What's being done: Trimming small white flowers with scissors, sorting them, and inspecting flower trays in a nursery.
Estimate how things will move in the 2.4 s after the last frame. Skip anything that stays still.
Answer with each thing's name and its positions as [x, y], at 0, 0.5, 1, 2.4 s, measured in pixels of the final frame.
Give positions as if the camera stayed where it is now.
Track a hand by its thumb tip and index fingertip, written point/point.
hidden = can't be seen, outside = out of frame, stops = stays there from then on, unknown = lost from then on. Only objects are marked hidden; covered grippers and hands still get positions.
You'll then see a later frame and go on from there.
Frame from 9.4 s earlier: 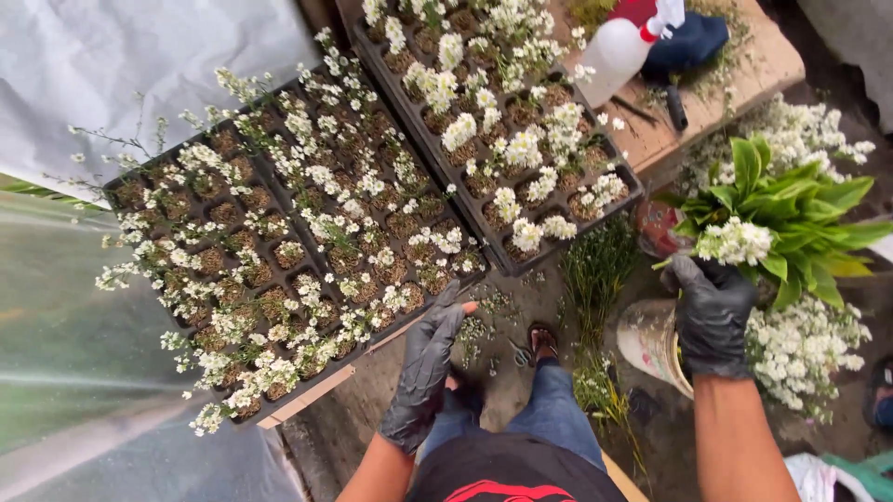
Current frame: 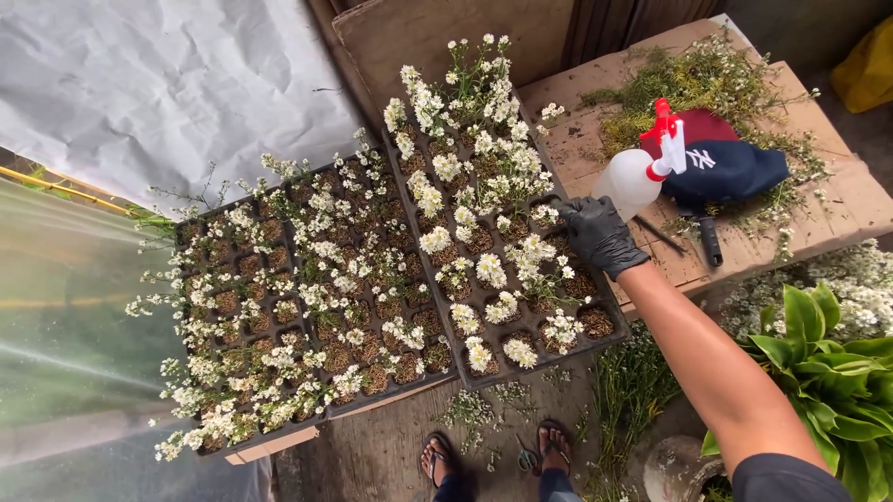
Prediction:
right hand: [572, 224]/[553, 204] [613, 225]/[593, 198] outside/[605, 484] [548, 456]/[547, 452]

